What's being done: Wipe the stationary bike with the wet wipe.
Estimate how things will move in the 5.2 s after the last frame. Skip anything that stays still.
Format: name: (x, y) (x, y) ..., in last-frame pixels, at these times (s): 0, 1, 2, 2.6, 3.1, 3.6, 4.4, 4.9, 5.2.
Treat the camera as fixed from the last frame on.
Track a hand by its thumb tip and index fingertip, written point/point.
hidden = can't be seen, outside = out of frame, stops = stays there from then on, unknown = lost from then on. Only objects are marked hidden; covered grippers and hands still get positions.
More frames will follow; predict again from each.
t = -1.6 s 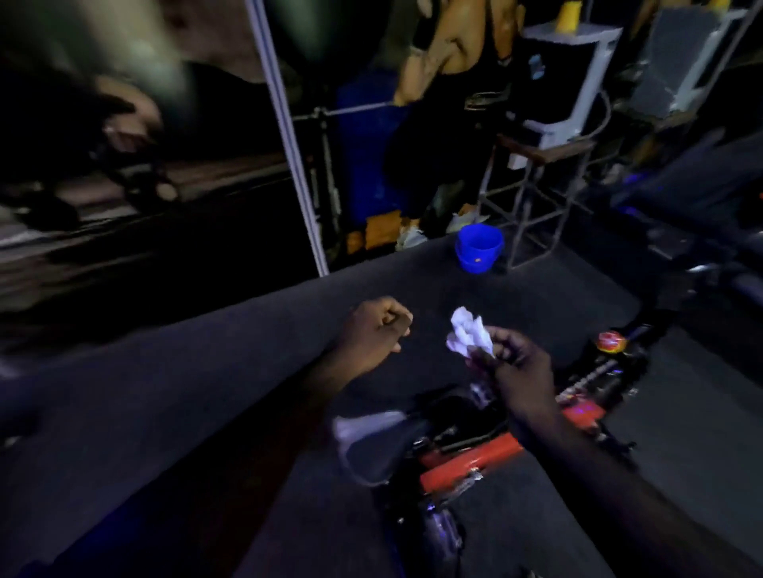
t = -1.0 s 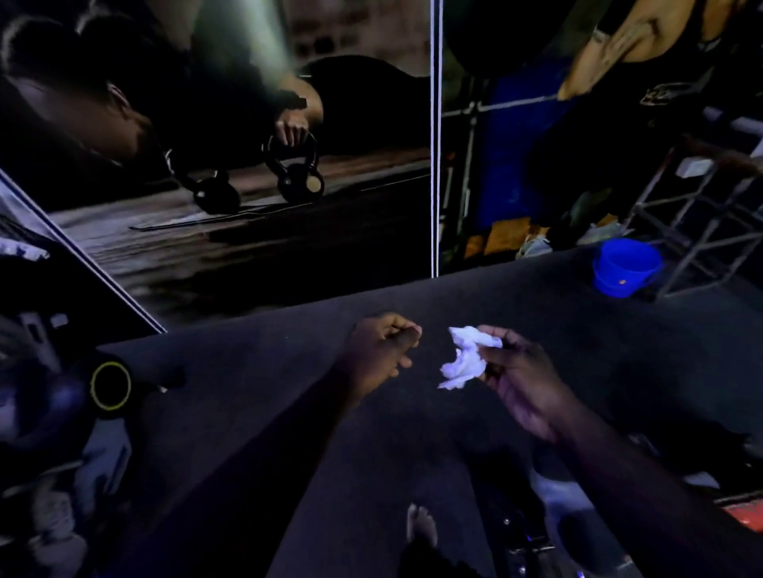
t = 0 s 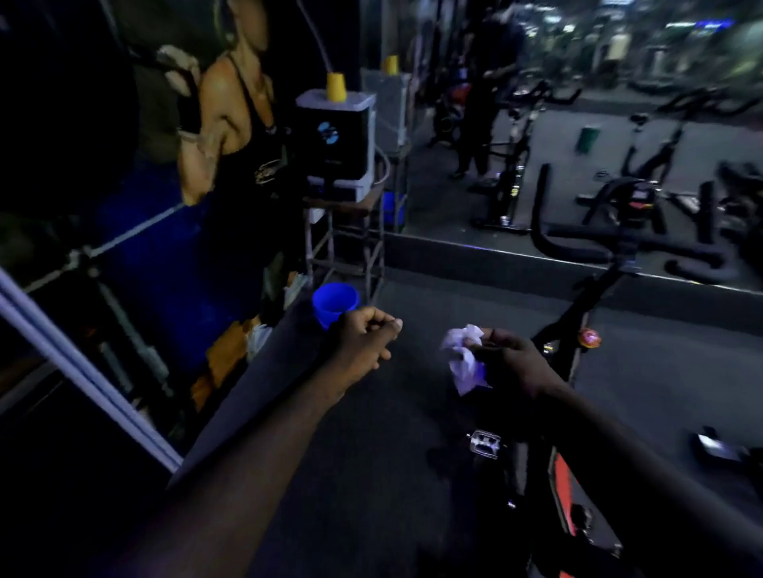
white wet wipe: (465, 356) (579, 193) (551, 164) (548, 167) (550, 174) (542, 190) (559, 197) (545, 184) (554, 182)
left hand: (398, 321)/(395, 326) (519, 193)/(516, 202) (527, 169)/(533, 190) (523, 159)/(528, 180) (532, 155)/(539, 181) (555, 141)/(557, 163) (575, 169)/(563, 188) (580, 168)/(561, 193) (583, 168)/(569, 192)
right hand: (463, 341)/(459, 346) (575, 199)/(579, 201) (544, 165)/(547, 173) (548, 165)/(542, 170) (549, 192)/(547, 174) (553, 194)/(543, 190) (555, 203)/(555, 201) (544, 185)/(540, 193) (544, 176)/(543, 173)

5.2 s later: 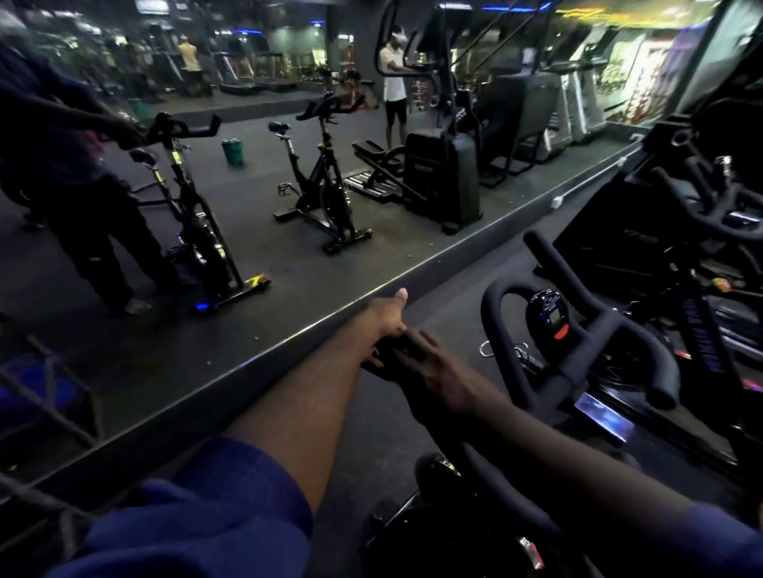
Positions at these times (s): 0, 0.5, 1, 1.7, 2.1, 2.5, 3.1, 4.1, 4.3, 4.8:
white wet wipe: (424, 373) (430, 346) (424, 357) (478, 451) (519, 427) (510, 440) (494, 451) (523, 423) (496, 475) (524, 489)
left hand: (406, 291)/(408, 334) (409, 307)/(407, 346) (416, 308)/(411, 341) (477, 388)/(457, 365) (467, 385)/(451, 372) (468, 385)/(449, 370) (467, 380)/(452, 365) (475, 386)/(457, 368) (477, 391)/(462, 372) (517, 408)/(496, 410)
right hand: (400, 372)/(392, 367) (421, 354)/(431, 342) (423, 358)/(420, 352) (496, 478)/(504, 444) (532, 468)/(507, 451) (537, 467)/(517, 449) (523, 474)/(508, 452) (526, 459)/(523, 459) (509, 502)/(519, 511) (533, 558)/(518, 501)

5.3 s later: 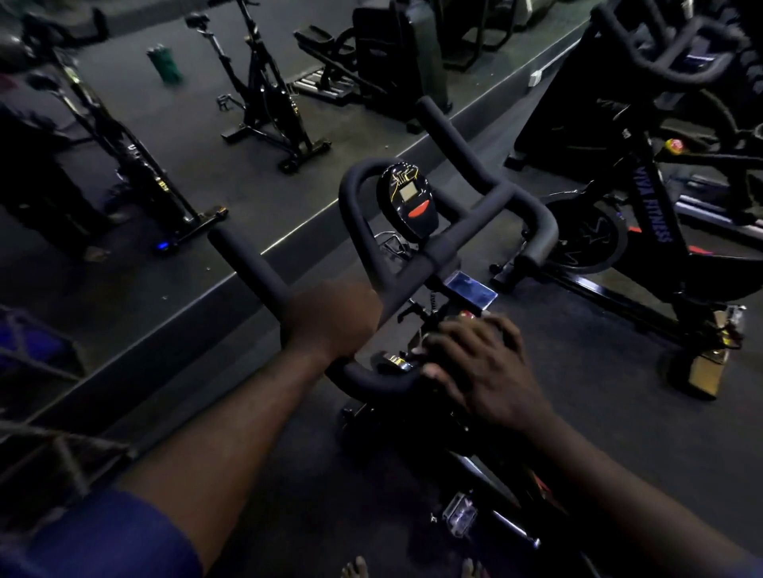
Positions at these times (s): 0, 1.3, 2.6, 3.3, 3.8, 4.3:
white wet wipe: (418, 352) (459, 315) (365, 239) (351, 204) (342, 181) hidden
left hand: (370, 287)/(357, 296) (366, 294)/(355, 301) (320, 262)/(305, 254) (317, 262)/(307, 256) stops
right hand: (426, 364)/(427, 344) (464, 319)/(449, 312) (367, 278)/(355, 269) (345, 149)/(340, 153) (354, 209)/(351, 198) (341, 189)/(338, 199)

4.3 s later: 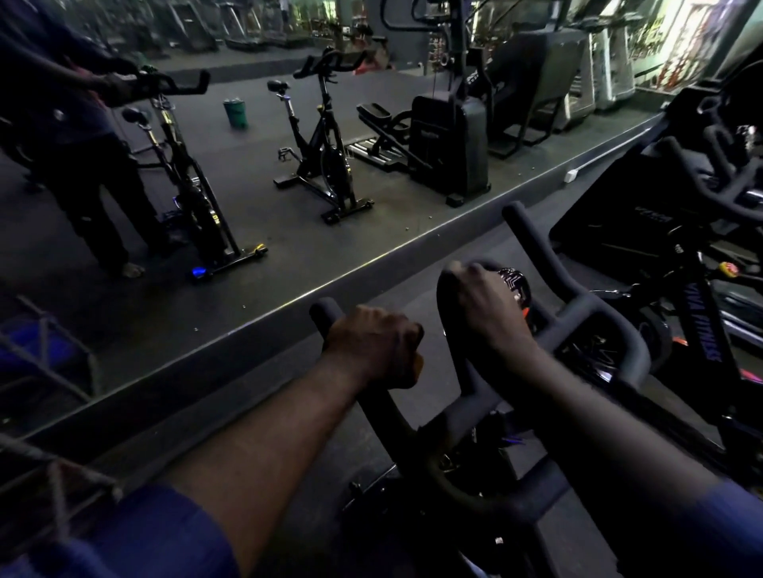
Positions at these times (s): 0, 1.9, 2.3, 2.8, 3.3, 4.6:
white wet wipe: hidden (455, 280) (467, 360) (524, 362) (564, 284) (537, 292)
left hand: (416, 351)/(404, 340) (397, 325)/(416, 274) (425, 270)/(426, 276) (468, 242)/(457, 273) (477, 242)/(463, 273) (456, 247)/(462, 273)
right hand: (454, 288)/(452, 298) (466, 294)/(456, 279) (468, 374)/(468, 371) (523, 389)/(526, 366) (560, 307)/(563, 284) (547, 311)/(538, 289)

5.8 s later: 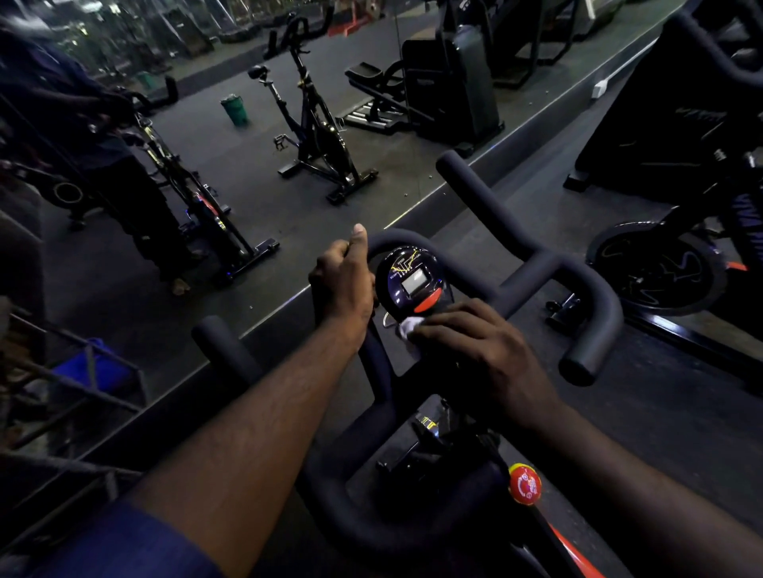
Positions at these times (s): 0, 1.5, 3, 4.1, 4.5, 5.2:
white wet wipe: (410, 327) (414, 277) (396, 245) (377, 268) (400, 275) (428, 257)
left hand: (353, 224)/(372, 258) (360, 221)/(375, 260) (313, 220)/(362, 242) (334, 234)/(359, 246) (350, 231)/(366, 255) (362, 228)/(363, 266)
right hand: (432, 350)/(423, 325) (418, 287)/(426, 197) (377, 305)/(370, 300) (373, 329)/(365, 299) (413, 307)/(408, 280) (424, 252)/(416, 242)

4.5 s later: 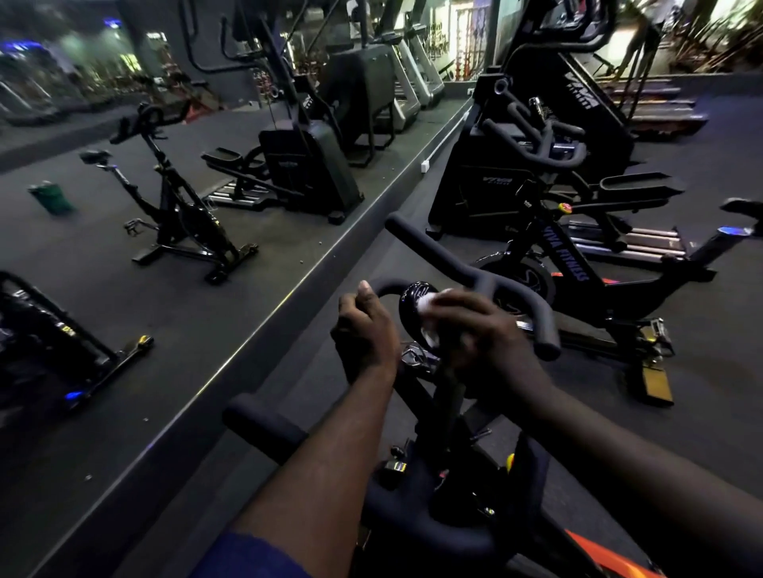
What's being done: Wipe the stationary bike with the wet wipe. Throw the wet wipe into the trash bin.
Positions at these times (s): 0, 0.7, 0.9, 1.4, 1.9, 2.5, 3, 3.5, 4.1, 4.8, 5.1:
white wet wipe: (427, 305) (434, 290) (464, 322) (474, 316) (483, 357) (572, 392) (668, 430) outside hidden outside outside
left hand: (360, 282)/(369, 302) (372, 277)/(370, 312) (381, 277)/(367, 316) (378, 279)/(356, 309) (411, 348)/(393, 367) (448, 406)/(408, 429) (612, 399)/(585, 389) outside unknown
right hand: (447, 327)/(433, 308) (432, 285)/(419, 280) (462, 323)/(446, 310) (466, 362)/(462, 348) (496, 387)/(485, 377) (525, 397)/(525, 391) (683, 439)/(672, 420) unknown

